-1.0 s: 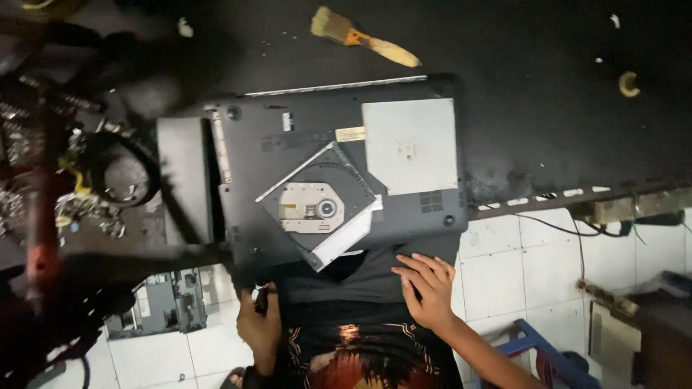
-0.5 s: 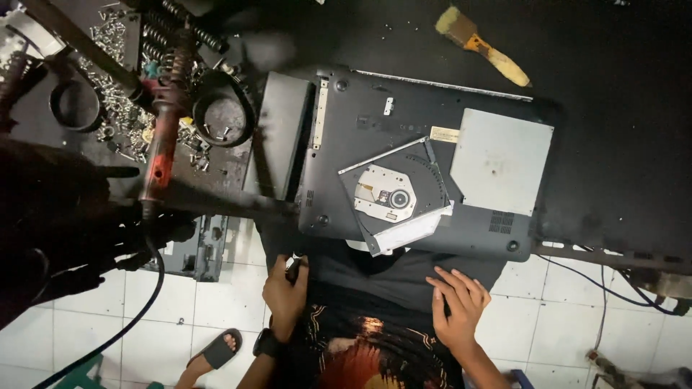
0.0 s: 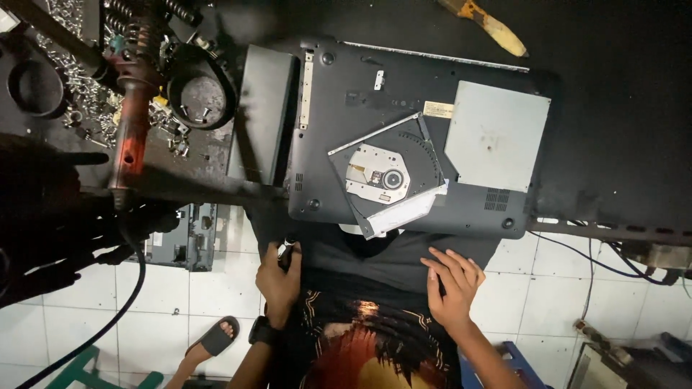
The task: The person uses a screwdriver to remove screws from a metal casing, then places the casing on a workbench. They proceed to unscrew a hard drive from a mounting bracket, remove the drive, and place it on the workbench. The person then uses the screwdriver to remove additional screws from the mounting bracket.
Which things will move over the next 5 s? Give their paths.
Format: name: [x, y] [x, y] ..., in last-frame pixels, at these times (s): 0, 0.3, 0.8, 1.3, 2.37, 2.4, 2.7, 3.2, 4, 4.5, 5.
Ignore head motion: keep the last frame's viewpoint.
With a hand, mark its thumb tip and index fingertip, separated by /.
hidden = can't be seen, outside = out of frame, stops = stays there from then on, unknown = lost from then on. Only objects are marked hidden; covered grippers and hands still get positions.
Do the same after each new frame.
black and white screwdriver: [285, 256] [285, 255] [284, 254] [284, 254] [352, 281] [364, 290] [385, 310] [433, 157] [425, 151] stops
left hand: [296, 247]/[285, 249] [296, 247]/[286, 254] [296, 248]/[284, 250] [296, 247]/[286, 250] [343, 294]/[345, 277] [352, 305]/[357, 286] [373, 323]/[359, 319] [298, 268]/[293, 251] [298, 260]/[289, 243] stops
right hand: [434, 269]/[422, 261] [434, 268]/[423, 261] [436, 269]/[424, 261] [434, 268]/[423, 261] [374, 299]/[367, 267] [371, 304]/[363, 268] [376, 327]/[359, 306] [402, 171]/[409, 155] [399, 159]/[410, 146] stops

